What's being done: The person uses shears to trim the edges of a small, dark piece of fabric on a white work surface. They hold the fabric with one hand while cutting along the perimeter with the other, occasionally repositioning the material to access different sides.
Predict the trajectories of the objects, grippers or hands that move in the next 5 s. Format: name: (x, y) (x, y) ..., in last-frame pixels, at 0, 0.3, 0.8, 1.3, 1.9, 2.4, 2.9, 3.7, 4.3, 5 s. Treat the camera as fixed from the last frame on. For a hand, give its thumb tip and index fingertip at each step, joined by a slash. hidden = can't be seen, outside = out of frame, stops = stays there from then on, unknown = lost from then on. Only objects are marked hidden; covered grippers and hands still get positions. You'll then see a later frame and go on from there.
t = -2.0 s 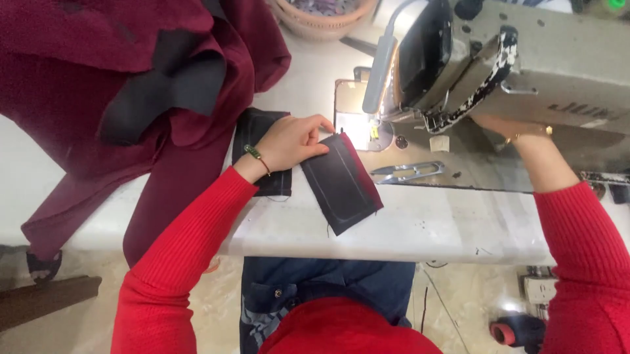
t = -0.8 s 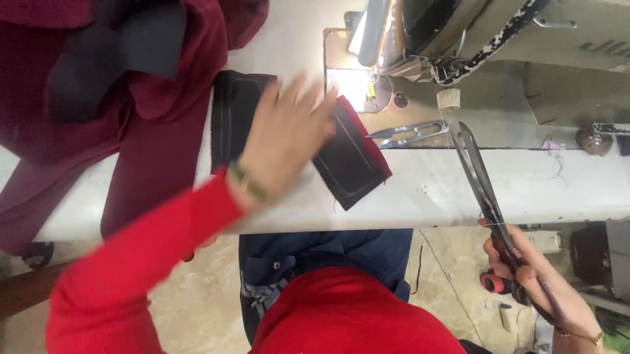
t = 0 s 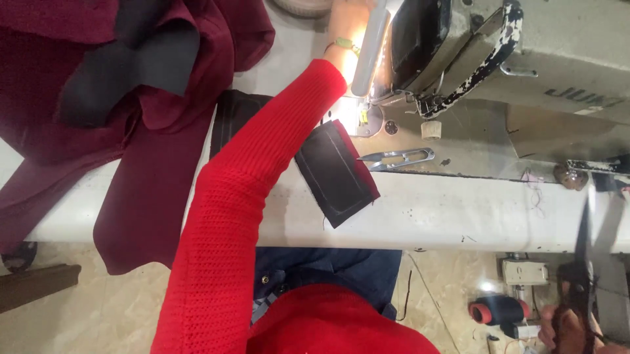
dark fabric piece with chalk outline: (337, 174) (337, 174) (337, 174) (342, 157) (350, 148) stops
large tailor's shears: (581, 265) (573, 271) (490, 261) (447, 225) (456, 265) (427, 235) (422, 227) (419, 227) (418, 228) (405, 206)
left hand: (353, 15)/(364, 12) (364, 20)/(365, 23) (352, 42)/(335, 35) (328, 178)/(331, 129) (335, 168)/(337, 115) (333, 167)/(334, 114) stops
right hand: (604, 329)/(562, 282) (554, 281)/(529, 303) (484, 275)/(465, 257) (504, 254)/(433, 236) (521, 284)/(451, 313) (454, 266)/(425, 225) (436, 252)/(415, 212) (440, 244)/(413, 214) (428, 245)/(408, 216) (417, 216)/(386, 213)

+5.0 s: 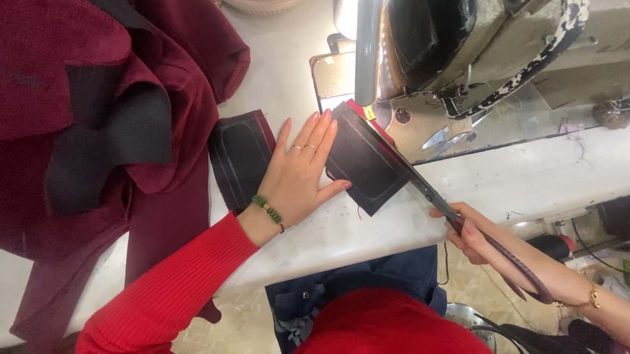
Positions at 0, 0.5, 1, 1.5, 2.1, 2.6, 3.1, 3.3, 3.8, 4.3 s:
large tailor's shears: (445, 210) (440, 203) (434, 194) (426, 187) (427, 186) (491, 216) (492, 229) (474, 229) (474, 230) (491, 245)
right hand: (465, 223)/(424, 220) (452, 222)/(426, 225) (445, 209)/(420, 223) (435, 201)/(415, 213) (442, 207)/(432, 215) (511, 239)/(478, 244) (534, 260)/(482, 256) (520, 261)/(468, 259) (524, 261)/(465, 256) (544, 268)/(482, 260)

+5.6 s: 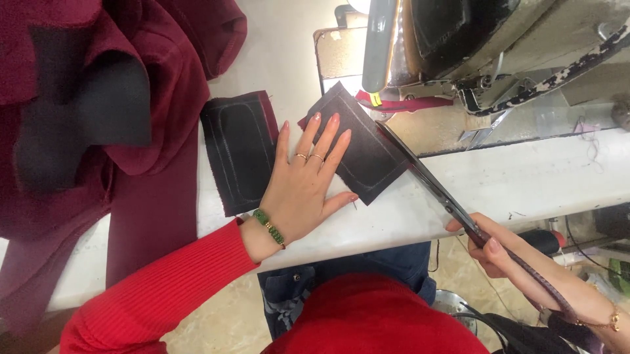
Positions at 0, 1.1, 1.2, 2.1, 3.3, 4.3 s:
large tailor's shears: (465, 221) (455, 213) (451, 210) (441, 200) (428, 187) (425, 179)
right hand: (481, 236)/(441, 232) (467, 232)/(433, 236) (465, 227)/(431, 234) (451, 220)/(427, 231) (438, 208)/(425, 224) (426, 194)/(433, 217)

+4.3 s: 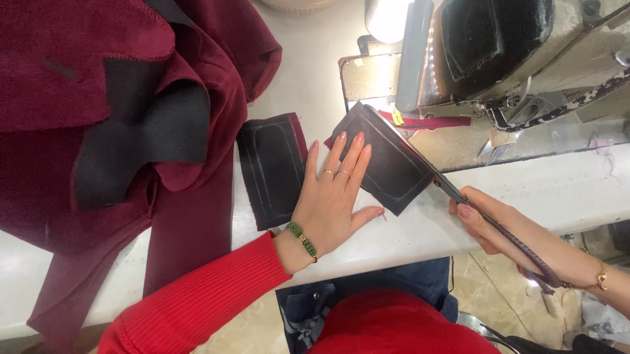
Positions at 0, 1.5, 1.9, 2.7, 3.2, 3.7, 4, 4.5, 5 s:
dark fabric piece with chalk outline: (386, 159) (388, 187) (384, 179) (358, 182) (371, 152) (348, 155) (358, 155) (372, 172) (379, 175)
large tailor's shears: (453, 193) (520, 210) (533, 224) (492, 244) (483, 251) (456, 247) (445, 243) (447, 236) (442, 233)
left hand: (385, 209)/(369, 146) (376, 191)/(374, 164) (376, 183)/(374, 157) (348, 182)/(356, 146) (378, 169)/(387, 154) (367, 182)/(341, 140) (378, 184)/(351, 144) (404, 197)/(365, 153) (409, 204)/(372, 157)
right hand: (455, 207)/(463, 230) (546, 224)/(512, 239) (555, 250)/(517, 251) (531, 280)/(482, 267) (532, 280)/(464, 269) (492, 265)/(437, 243) (466, 261)/(423, 238) (507, 269)/(426, 234) (494, 258)/(424, 228)

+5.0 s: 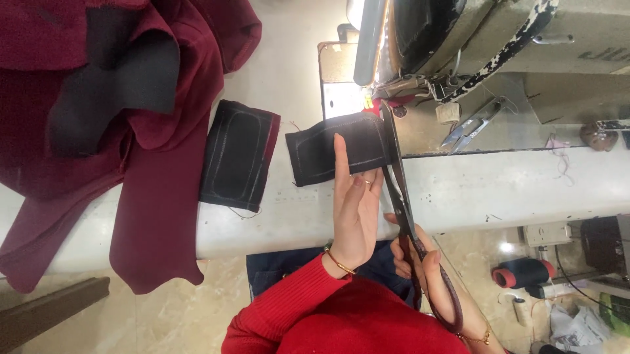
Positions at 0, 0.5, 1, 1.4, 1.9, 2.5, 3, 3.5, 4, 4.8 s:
dark fabric piece with chalk outline: (338, 148) (339, 151) (335, 150) (335, 151) (333, 151) (342, 160) (345, 161) (342, 158) (340, 156) (337, 155)
large tailor's shears: (406, 221) (408, 223) (408, 224) (408, 225) (410, 227) (415, 225) (416, 224) (416, 227) (416, 231) (418, 233)
left hand: (360, 174)/(335, 134) (361, 178)/(339, 137) (356, 179)/(338, 137) (350, 179)/(337, 137) (344, 179)/(337, 139) (356, 189)/(347, 149) (365, 193)/(353, 153) (357, 188)/(349, 150) (343, 183)/(341, 147) (330, 174)/(337, 142)
right hand: (448, 246)/(392, 218) (432, 253)/(385, 221) (429, 258)/(387, 225) (429, 259)/(387, 227) (430, 265)/(391, 229) (442, 262)/(393, 228) (447, 262)/(394, 227) (443, 261)/(395, 229) (440, 267)/(396, 233) (443, 273)/(402, 238)

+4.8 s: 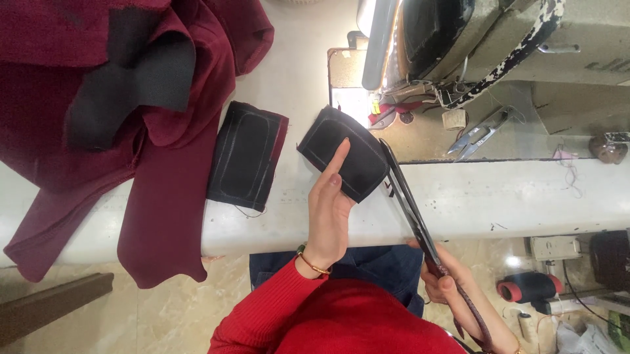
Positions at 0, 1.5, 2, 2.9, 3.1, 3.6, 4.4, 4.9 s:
dark fabric piece with chalk outline: (344, 154) (355, 156) (355, 158) (373, 178) (372, 180) (379, 195) (382, 202) (382, 203)
large tailor's shears: (421, 236) (412, 218) (412, 219) (420, 225) (419, 226) (425, 229) stops
left hand: (336, 173)/(344, 143) (365, 185)/(349, 144) (365, 187)/(349, 145) (380, 211)/(374, 167) (378, 212)/(371, 168) (380, 226)/(384, 181) (379, 230)/(388, 186) (380, 231)/(386, 183)
right hand: (446, 276)/(405, 241) (426, 259)/(407, 233) (432, 266)/(406, 238) (445, 272)/(404, 231) (441, 271)/(403, 234) (449, 269)/(405, 228) (455, 272)/(409, 232) (454, 273)/(408, 233)

